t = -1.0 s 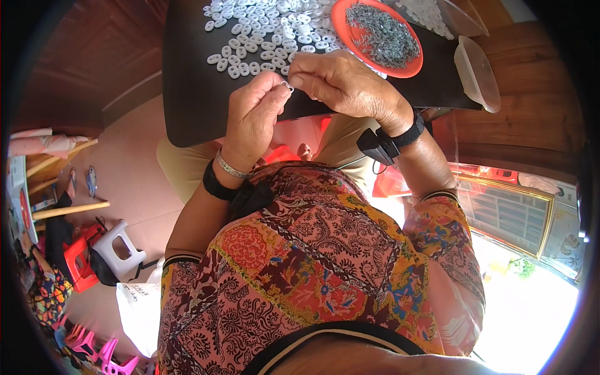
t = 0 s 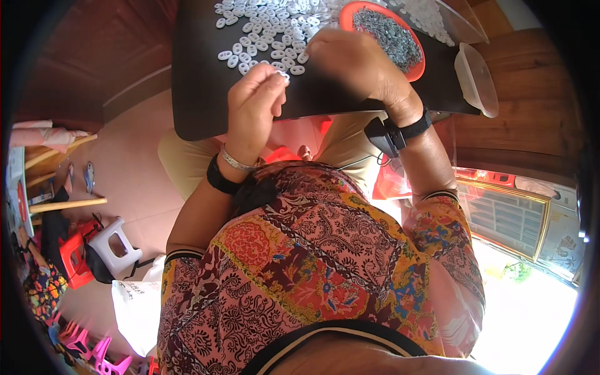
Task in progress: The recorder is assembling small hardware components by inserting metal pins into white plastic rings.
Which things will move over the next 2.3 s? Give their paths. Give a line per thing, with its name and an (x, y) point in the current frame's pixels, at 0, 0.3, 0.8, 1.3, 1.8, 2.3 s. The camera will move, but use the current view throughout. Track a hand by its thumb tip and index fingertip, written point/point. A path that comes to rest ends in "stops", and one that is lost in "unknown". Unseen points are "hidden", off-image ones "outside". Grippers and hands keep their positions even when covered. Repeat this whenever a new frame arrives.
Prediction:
white oval plastic ring: (283, 77) (276, 71) (275, 72) (259, 70) stops
white oval plastic ring: (297, 69) (297, 69) (298, 64) (270, 64) (276, 70) hidden
left hand: (282, 76)/(286, 88) (271, 69)/(279, 83) (270, 73)/(278, 82) (254, 73)/(267, 78) stops
right hand: (314, 56)/(315, 56) (306, 65)/(305, 58) (303, 72)/(298, 63) (282, 58)/(278, 59) (285, 65)/(278, 64) (291, 71)/(281, 62)

